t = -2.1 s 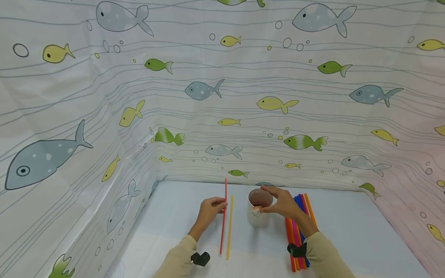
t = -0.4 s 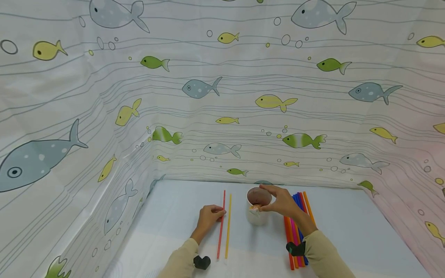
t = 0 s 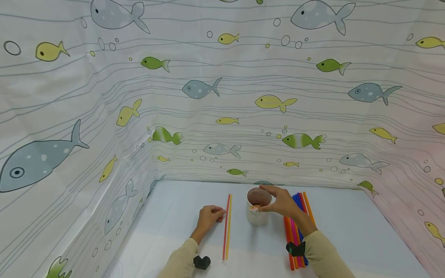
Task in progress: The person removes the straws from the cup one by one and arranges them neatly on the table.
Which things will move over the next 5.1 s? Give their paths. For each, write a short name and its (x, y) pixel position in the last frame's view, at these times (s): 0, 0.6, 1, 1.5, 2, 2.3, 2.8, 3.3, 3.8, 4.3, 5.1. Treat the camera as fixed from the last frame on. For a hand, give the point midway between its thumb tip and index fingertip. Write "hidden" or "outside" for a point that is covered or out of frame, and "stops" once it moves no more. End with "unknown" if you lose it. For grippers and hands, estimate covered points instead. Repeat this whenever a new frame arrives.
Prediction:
thin yellow straw: hidden hidden hidden hidden hidden hidden (255, 208) (254, 205) (252, 200) (245, 186) (218, 176)
left hand: (220, 213) (221, 206) (229, 198) (243, 206) (250, 211) (250, 210) (250, 209) (248, 204) (245, 196) (233, 180) (210, 164)

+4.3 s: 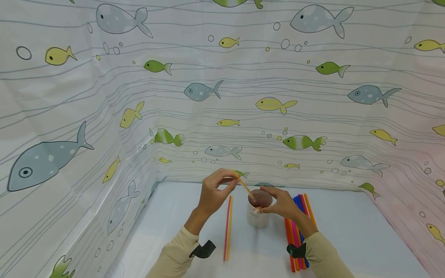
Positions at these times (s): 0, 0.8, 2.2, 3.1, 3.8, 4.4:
thin yellow straw: (245, 187) (216, 178) (214, 216) (218, 220) (220, 218) (221, 229)
left hand: (234, 180) (211, 165) (217, 197) (219, 204) stops

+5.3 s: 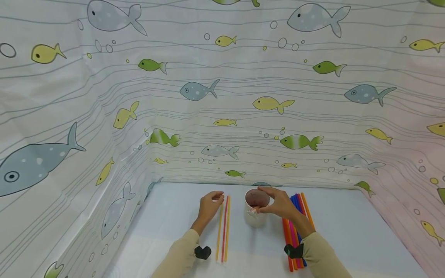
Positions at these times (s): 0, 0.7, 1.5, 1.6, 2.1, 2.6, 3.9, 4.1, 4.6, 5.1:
thin red straw: hidden hidden hidden hidden (255, 210) (254, 207) (234, 178) (226, 172) (218, 179) (217, 192)
left hand: (219, 196) (238, 197) (251, 210) (252, 210) (251, 210) (251, 207) (229, 174) (220, 168) (213, 171) (211, 177)

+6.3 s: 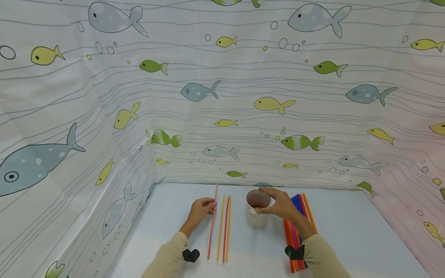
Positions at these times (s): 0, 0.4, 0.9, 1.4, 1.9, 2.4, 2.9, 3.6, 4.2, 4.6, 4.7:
thin red straw: (213, 222) (213, 225) (213, 224) (214, 226) (221, 232) stops
left hand: (211, 203) (213, 207) (213, 209) (211, 206) (209, 203) (219, 200) (232, 200) (245, 206) (252, 207) stops

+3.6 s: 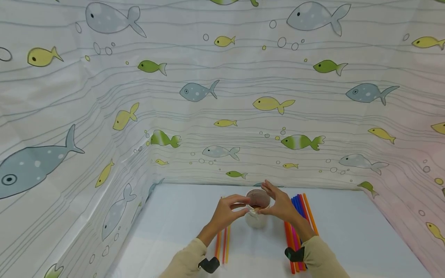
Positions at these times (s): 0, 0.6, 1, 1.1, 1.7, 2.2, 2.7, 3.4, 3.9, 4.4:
thin yellow straw: hidden hidden hidden hidden (257, 207) (255, 200) (249, 187) (229, 172) (220, 185) (212, 200)
left hand: (245, 207) (251, 207) (252, 208) (252, 209) (253, 207) (248, 199) (242, 187) (222, 168) (214, 175) (206, 184)

